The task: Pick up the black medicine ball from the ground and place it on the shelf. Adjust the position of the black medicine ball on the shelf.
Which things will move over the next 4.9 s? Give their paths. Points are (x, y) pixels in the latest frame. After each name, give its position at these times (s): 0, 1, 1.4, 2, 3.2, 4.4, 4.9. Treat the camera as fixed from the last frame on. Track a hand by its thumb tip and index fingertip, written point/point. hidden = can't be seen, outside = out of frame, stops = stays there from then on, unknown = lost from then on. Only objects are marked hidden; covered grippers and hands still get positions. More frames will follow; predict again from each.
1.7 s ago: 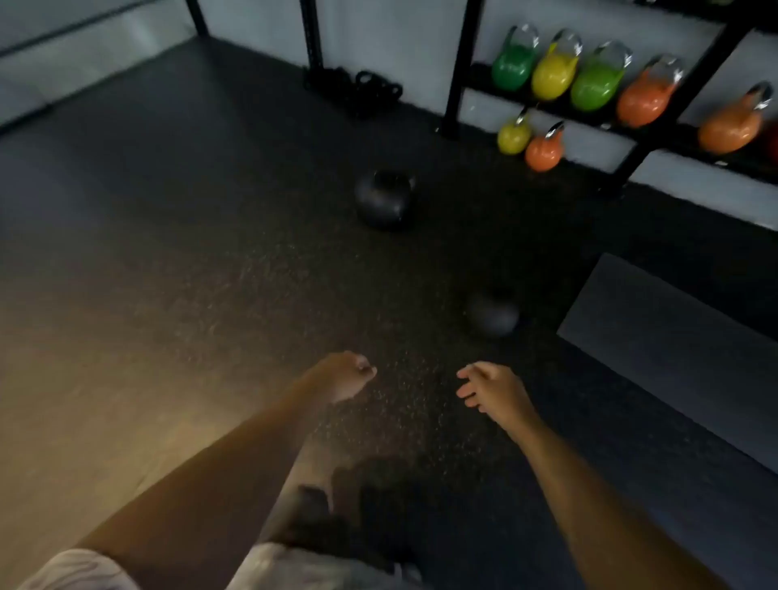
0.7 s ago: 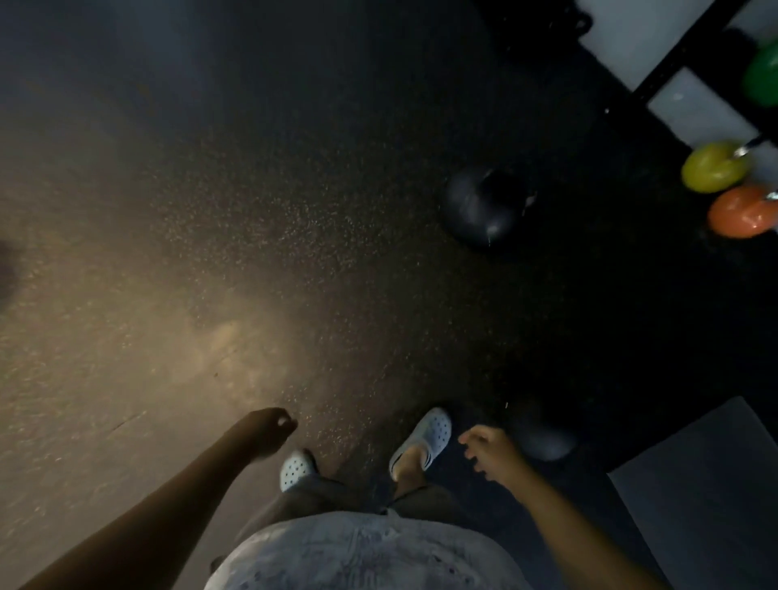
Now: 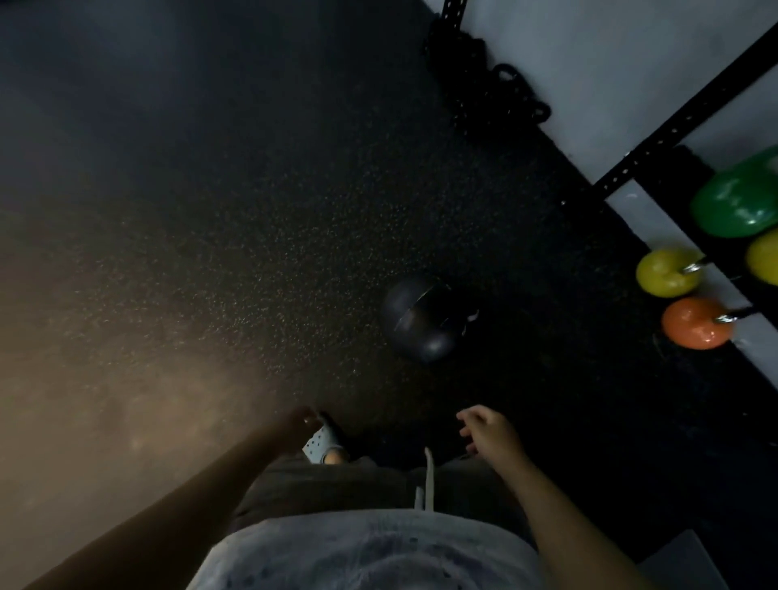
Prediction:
black stitched 2 kg medicine ball: (425, 316) (420, 320) (440, 310) outside hidden hidden hidden
left hand: (319, 412)/(317, 410) (385, 300)/(386, 310) (399, 272)/(401, 289) outside/(722, 8) unknown
right hand: (466, 408)/(457, 411) (458, 285)/(456, 296) (487, 273)/(481, 290) outside unknown

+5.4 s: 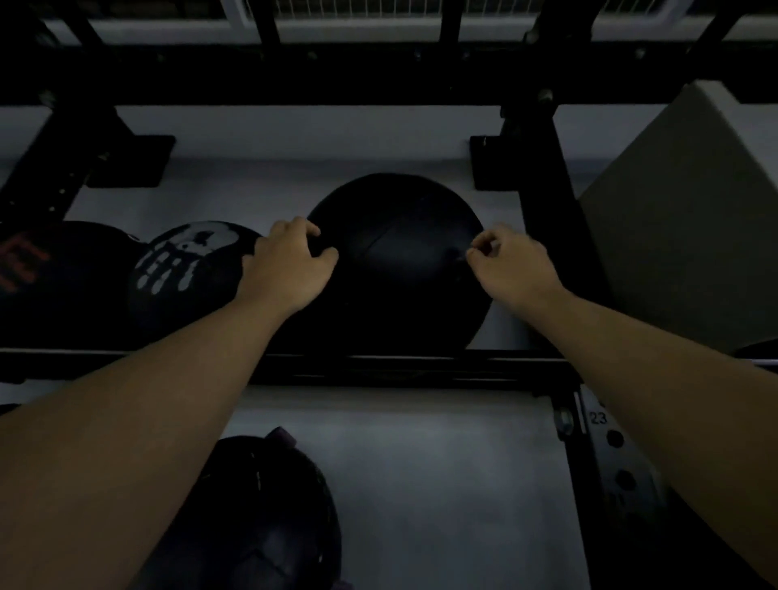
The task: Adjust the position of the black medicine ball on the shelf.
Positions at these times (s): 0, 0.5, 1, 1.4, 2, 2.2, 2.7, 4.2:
large black medicine ball: (395, 265) (401, 269) (395, 265) (392, 248) (401, 215) (408, 244) (506, 488) (471, 570)
left hand: (334, 243)/(316, 231) (337, 199)/(321, 210) (329, 206)/(317, 219) (308, 178)/(308, 200) (242, 111)/(270, 173) (206, 107)/(242, 190) (250, 346)/(289, 393) (371, 470)/(367, 467)
right hand: (469, 250)/(476, 248) (475, 215)/(485, 238) (474, 214)/(459, 234) (496, 189)/(501, 209) (574, 154)/(560, 199) (624, 173)/(600, 225) outside/(729, 419) (521, 477)/(526, 434)

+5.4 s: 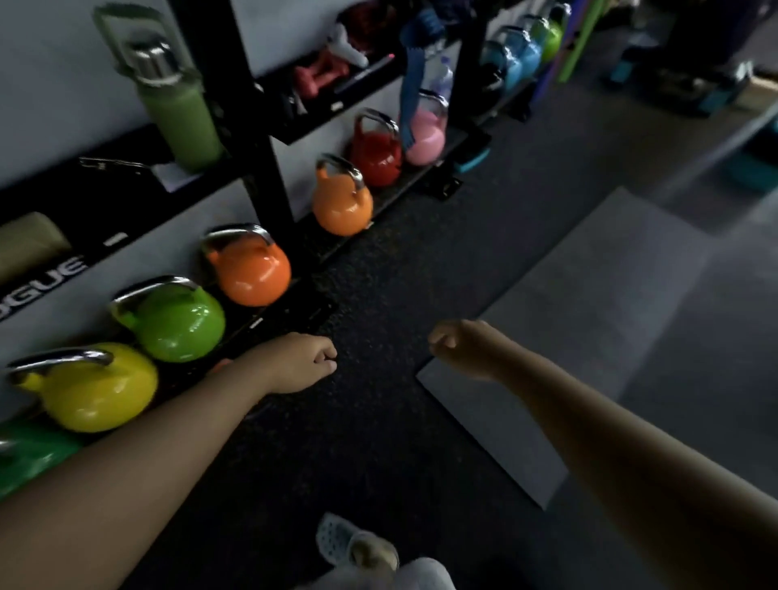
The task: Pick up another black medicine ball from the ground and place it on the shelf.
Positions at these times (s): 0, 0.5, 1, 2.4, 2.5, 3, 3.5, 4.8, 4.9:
left hand: (341, 368)/(338, 361) outside outside outside outside (747, 374)/outside unknown
right hand: (442, 349)/(435, 348) outside outside outside outside outside unknown

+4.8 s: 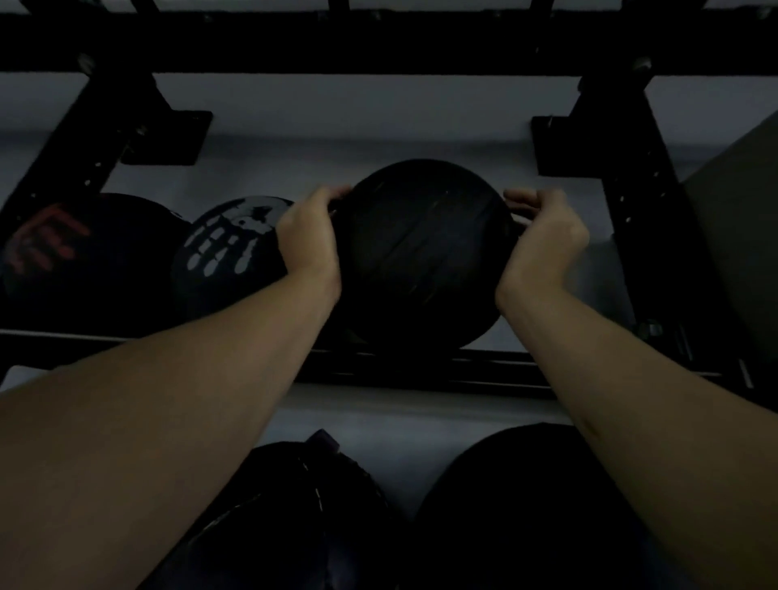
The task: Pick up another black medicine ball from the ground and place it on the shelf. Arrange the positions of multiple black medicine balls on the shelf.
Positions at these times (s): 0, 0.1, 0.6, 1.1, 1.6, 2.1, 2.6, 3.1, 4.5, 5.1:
black stitched 2 kg medicine ball: (286, 523) (286, 523) (286, 523) (286, 523) (286, 523) (286, 523) (286, 523) (286, 523) (294, 589) outside
large black medicine ball: (535, 517) (535, 517) (535, 517) (535, 517) (535, 517) (542, 583) outside outside outside outside
small black ribbed slam ball: (422, 255) (422, 258) (435, 287) (435, 302) (431, 301) stops
left hand: (344, 199)/(357, 198) (353, 197)/(365, 192) (422, 235)/(415, 229) (429, 256)/(416, 238) (421, 314)/(413, 266) (534, 487)/(484, 448) (531, 508)/(480, 483) (528, 524)/(467, 491) (228, 447)/(207, 471) (201, 516)/(220, 472)
right hand: (525, 202)/(497, 199) (515, 196)/(486, 196) (466, 231)/(460, 244) (485, 263)/(474, 270) (496, 300)/(489, 287) (644, 471)/(624, 441) (666, 490)/(631, 443) (649, 523)/(651, 459) (266, 470)/(301, 436) (260, 557)/(306, 493)

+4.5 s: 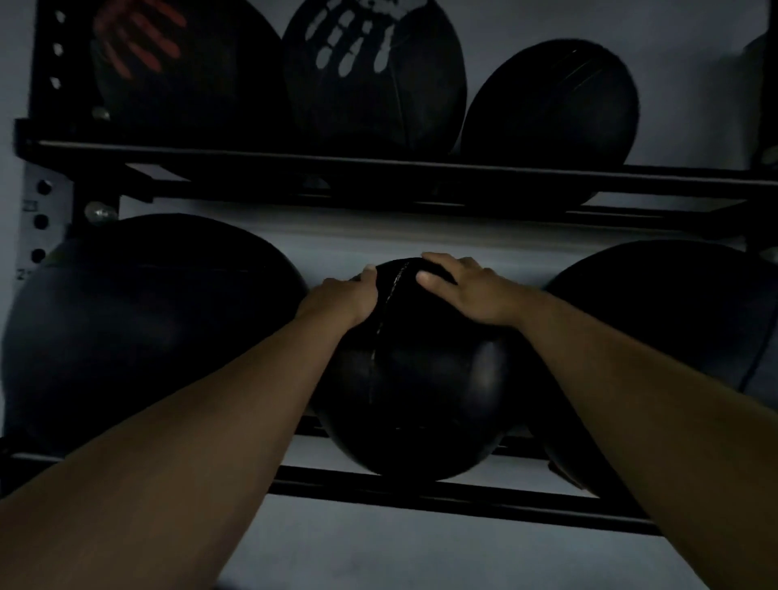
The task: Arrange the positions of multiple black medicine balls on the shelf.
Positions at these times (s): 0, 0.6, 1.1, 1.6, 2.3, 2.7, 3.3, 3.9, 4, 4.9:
black stitched 2 kg medicine ball: (413, 369) (414, 370) (411, 376) (433, 377) (418, 377) (414, 335) stops
left hand: (372, 258)/(339, 284) (383, 300)/(370, 277) (384, 273)/(377, 274) (392, 282)/(377, 280) (270, 257)/(267, 243) (106, 235)/(103, 215) (135, 238)/(139, 220) (460, 206)/(457, 216) (519, 187)/(514, 198) (576, 53)/(555, 37)
right hand: (418, 272)/(426, 253) (444, 325)/(458, 288) (446, 273)/(443, 268) (456, 299)/(455, 275) (364, 269)/(378, 250) (144, 240)/(206, 222) (165, 244)/(223, 225) (527, 172)/(520, 192) (580, 161)/(571, 182) (609, 51)/(623, 60)

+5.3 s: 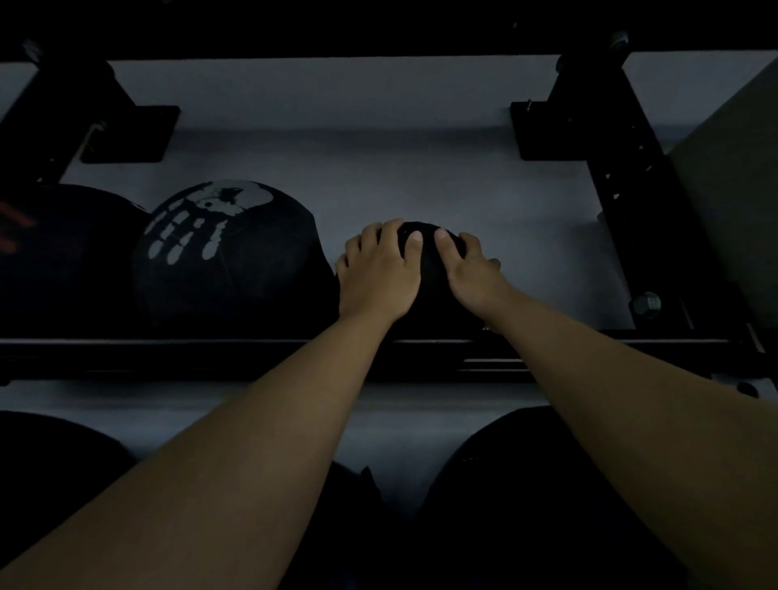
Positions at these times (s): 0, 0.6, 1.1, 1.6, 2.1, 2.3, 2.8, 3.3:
left hand: (413, 234)/(399, 220) (400, 240)/(390, 216) (174, 205)/(177, 201) (176, 211)/(177, 192) (29, 199)/(48, 184) outside outside outside
right hand: (439, 229)/(464, 232) (420, 229)/(426, 217) (190, 207)/(211, 181) (187, 226)/(205, 189) (64, 188)/(98, 165) outside/(22, 161) outside/(23, 192) outside/(16, 201)

